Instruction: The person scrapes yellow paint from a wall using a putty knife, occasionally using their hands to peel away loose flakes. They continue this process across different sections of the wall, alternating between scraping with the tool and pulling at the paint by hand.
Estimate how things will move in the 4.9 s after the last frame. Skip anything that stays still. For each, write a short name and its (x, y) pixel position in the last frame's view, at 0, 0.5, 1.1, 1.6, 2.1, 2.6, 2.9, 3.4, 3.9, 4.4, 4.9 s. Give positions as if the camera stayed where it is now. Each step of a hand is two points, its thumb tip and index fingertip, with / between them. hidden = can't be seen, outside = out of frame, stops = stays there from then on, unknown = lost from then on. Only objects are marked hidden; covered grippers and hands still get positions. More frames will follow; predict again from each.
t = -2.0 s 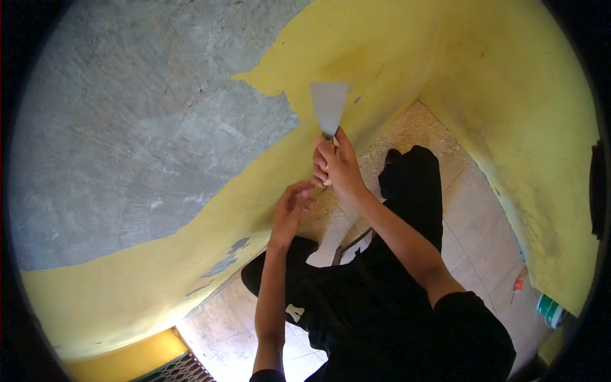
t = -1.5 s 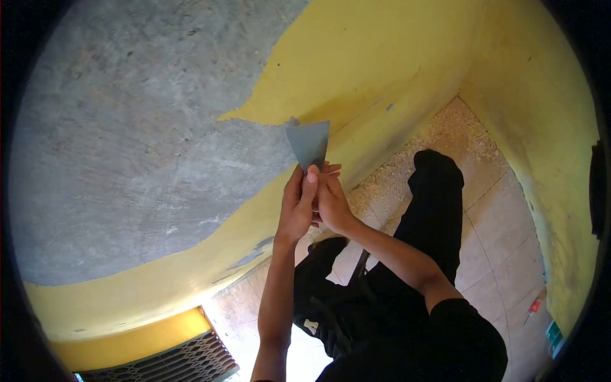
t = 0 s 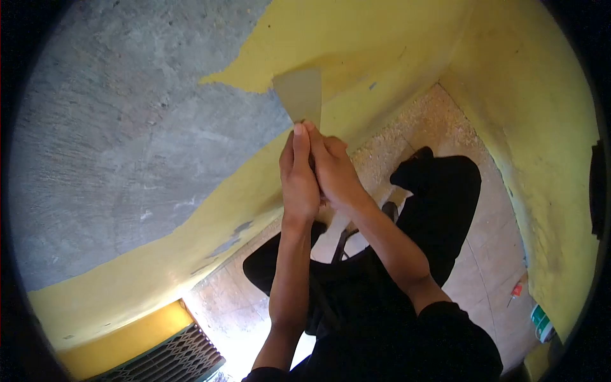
metal putty knife: (302, 101) (298, 98) (297, 108) (299, 97) (296, 89) (298, 94) (299, 86) (298, 78) stops
left hand: (294, 132)/(328, 147) (292, 131)/(323, 142) (291, 130)/(332, 148) (295, 125)/(331, 143) (293, 120)/(329, 135) (294, 121)/(333, 136) (290, 109)/(333, 127) (290, 114)/(334, 131) (287, 106)/(333, 125) (286, 110)/(336, 131) (287, 107)/(336, 129)
right hand: (309, 131)/(297, 156) (307, 127)/(295, 152) (307, 131)/(294, 158) (307, 120)/(294, 147) (307, 114)/(293, 142) (310, 115)/(298, 142) (309, 110)/(295, 134) (307, 110)/(297, 136) (304, 105)/(294, 134) stops

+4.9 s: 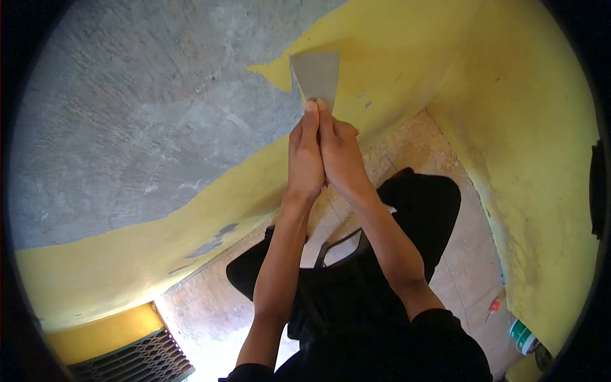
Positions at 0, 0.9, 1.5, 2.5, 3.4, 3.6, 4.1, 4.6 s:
metal putty knife: (317, 83) (312, 113) (314, 105) (313, 101) (309, 101) (312, 97) stops
left hand: (309, 104)/(343, 128) (305, 127)/(326, 142) (306, 128)/(326, 140) (306, 125)/(325, 142) (304, 117)/(324, 135) (306, 115)/(330, 136) (307, 112)/(331, 131) (307, 111)/(336, 132)
right hand: (321, 104)/(306, 132) (314, 128)/(305, 152) (318, 127)/(306, 146) (318, 124)/(304, 147) (316, 117)/(302, 150) (319, 117)/(304, 149) (322, 113)/(308, 147) (323, 113)/(306, 147)

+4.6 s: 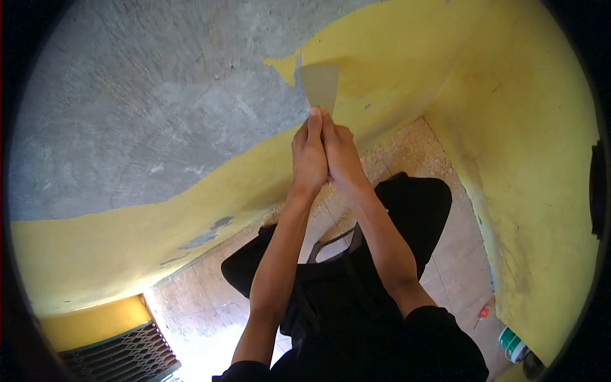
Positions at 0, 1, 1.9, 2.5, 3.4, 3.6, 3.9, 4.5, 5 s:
metal putty knife: (320, 93) (321, 81) (320, 87) (318, 98) (315, 111) (314, 106) (312, 112) (307, 103) (304, 97)
left hand: (313, 104)/(337, 126) (312, 97)/(339, 121) (312, 102)/(341, 128) (310, 115)/(334, 129) (306, 119)/(330, 141) (304, 120)/(328, 140) (305, 121)/(328, 140) (301, 122)/(323, 141) (293, 112)/(319, 130)
right hand: (327, 108)/(309, 138) (327, 96)/(308, 128) (327, 106)/(310, 137) (323, 115)/(309, 141) (317, 121)/(305, 143) (317, 123)/(303, 143) (315, 124)/(304, 146) (312, 119)/(298, 141) (308, 112)/(293, 139)

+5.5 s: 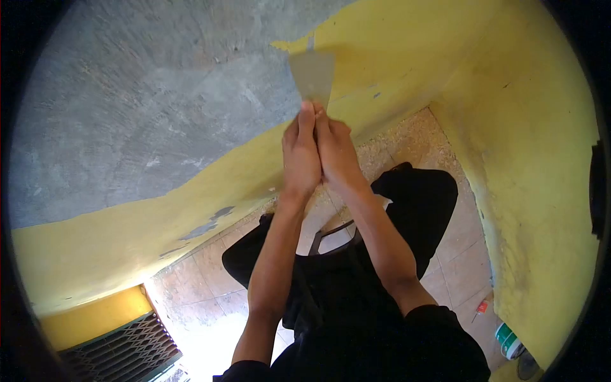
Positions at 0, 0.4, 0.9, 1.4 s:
left hand: (304, 104)/(330, 125) (304, 103)/(331, 127) (299, 99)/(331, 129) (294, 94)/(335, 121)

